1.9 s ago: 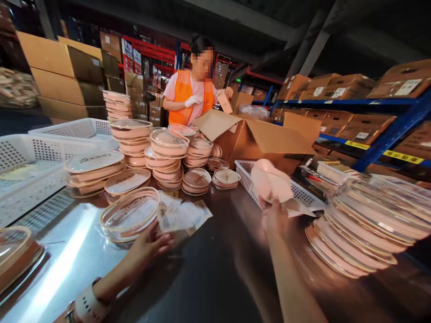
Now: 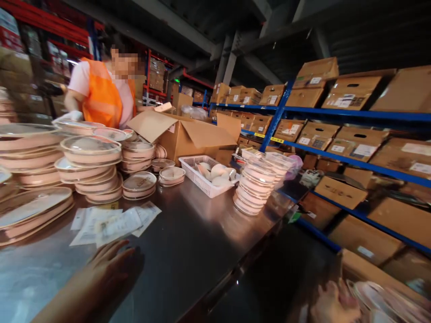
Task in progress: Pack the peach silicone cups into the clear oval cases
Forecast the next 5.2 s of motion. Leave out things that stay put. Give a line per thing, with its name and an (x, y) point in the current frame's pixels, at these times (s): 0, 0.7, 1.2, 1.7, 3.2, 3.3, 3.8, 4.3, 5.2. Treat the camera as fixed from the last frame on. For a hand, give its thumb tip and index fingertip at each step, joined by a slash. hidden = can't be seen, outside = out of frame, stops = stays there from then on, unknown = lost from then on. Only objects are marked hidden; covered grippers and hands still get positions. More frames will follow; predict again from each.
clear oval case: (139, 186) (139, 182) (134, 228) (128, 227) (41, 241) (44, 234) (22, 254) stops
peach silicone cups: hidden hidden hidden hidden (141, 212) (135, 220) (116, 241) (117, 235) (125, 254)
small plastic sachet with card: hidden hidden hidden hidden hidden hidden (115, 232) (115, 261) hidden
left hand: (123, 268)/(135, 249) (110, 248)/(122, 237) (110, 246)/(98, 218) (111, 249)/(102, 222) (12, 223)/outside (51, 229)/(30, 207) (93, 240)/(99, 230) (96, 238)/(101, 238) (105, 238)/(112, 241)
right hand: (317, 260)/(328, 258) (146, 189)/(140, 185) (156, 211)/(139, 216) (149, 219)/(145, 238) (158, 212)/(161, 217) (152, 217)/(157, 223) (132, 263)/(134, 225) (126, 276)/(122, 263) (140, 239)/(141, 232)

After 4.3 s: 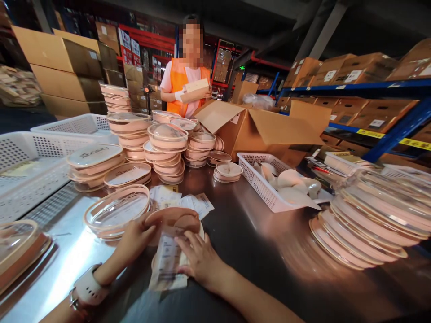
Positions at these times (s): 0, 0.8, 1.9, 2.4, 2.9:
clear oval case: (118, 213) (118, 213) (151, 227) (160, 230) (168, 232)
peach silicone cups: (174, 231) (176, 254) (277, 191) (271, 184) (298, 197)
small plastic sachet with card: (168, 264) hidden (216, 241) stops
left hand: (159, 221)/(162, 220) (164, 226)/(169, 228) (143, 203)/(147, 211) unknown
right hand: (175, 267)/(174, 250) (192, 240)/(193, 229) (291, 203)/(280, 194) (283, 169)/(281, 167) (193, 241)/(181, 231)

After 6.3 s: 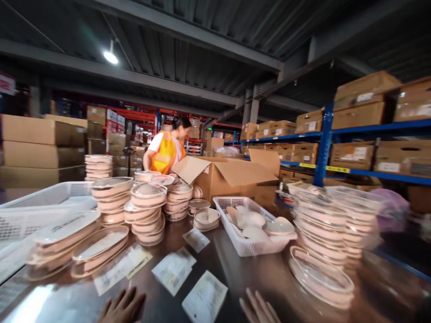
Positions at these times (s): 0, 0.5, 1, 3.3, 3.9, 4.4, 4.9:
clear oval case: (206, 219) (206, 219) (205, 219) (158, 272) (159, 275) (154, 282) (158, 296)
right hand: outside/(237, 303) (209, 231)/(210, 220) (197, 230)/(201, 221) (194, 254)/(198, 270) (183, 269)/(192, 283) (187, 252)/(186, 261) (180, 263)/(174, 266)

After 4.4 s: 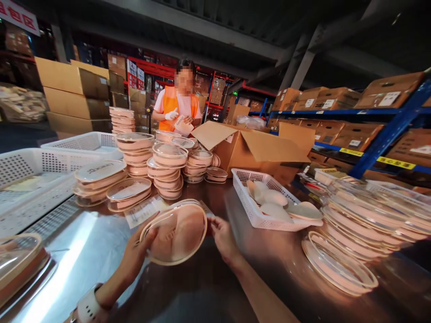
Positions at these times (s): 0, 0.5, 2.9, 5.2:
clear oval case: (175, 233) (180, 245) (158, 220) (151, 259)
peach silicone cups: hidden hidden (175, 206) (300, 205)
left hand: (157, 224)/(161, 214) (163, 230)/(168, 222) (138, 210)/(144, 206) unknown
right hand: (207, 217)/(205, 223) (201, 225)/(194, 224) (202, 228)/(206, 208) (183, 267)/(178, 257)

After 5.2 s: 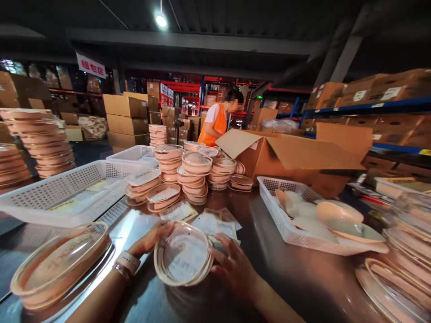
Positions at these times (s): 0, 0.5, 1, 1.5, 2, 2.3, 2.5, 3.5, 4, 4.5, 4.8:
clear oval case: (399, 294) (399, 294) (399, 294) (399, 294) outside outside outside outside (425, 317) stops
clear oval case: (183, 255) (251, 305) outside outside outside outside outside outside outside stops
clear oval case: (197, 162) (197, 162) (197, 162) (197, 162) (197, 162) (197, 162) (197, 162) (179, 203) (208, 237) (204, 239) (204, 239)
right hand: (210, 271)/(205, 260) (277, 299)/(264, 276) outside outside outside outside outside (199, 207)/(202, 187) (225, 251)/(223, 230) (219, 255)/(219, 260) (218, 253)/(221, 260)

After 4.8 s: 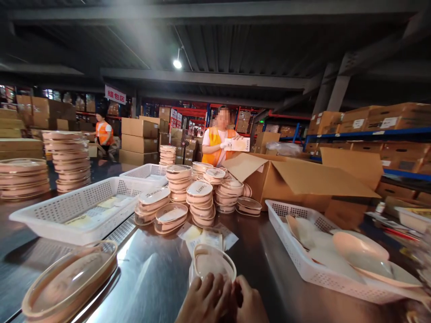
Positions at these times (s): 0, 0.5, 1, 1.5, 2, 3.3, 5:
clear oval case: (213, 266) (220, 287) (220, 267) (211, 272) (209, 276) (215, 293) (174, 254)
left hand: (227, 299)/(229, 282) (211, 299)/(200, 263) (206, 278)/(196, 244) (191, 271)/(203, 259) (194, 271)/(196, 254) (200, 283)/(203, 256) unknown
right hand: (227, 287)/(230, 297) (230, 270)/(229, 277) (245, 263)/(235, 265) (239, 278)/(232, 283) (237, 297)/(226, 274) (241, 292)/(239, 309) (242, 266)/(244, 259)

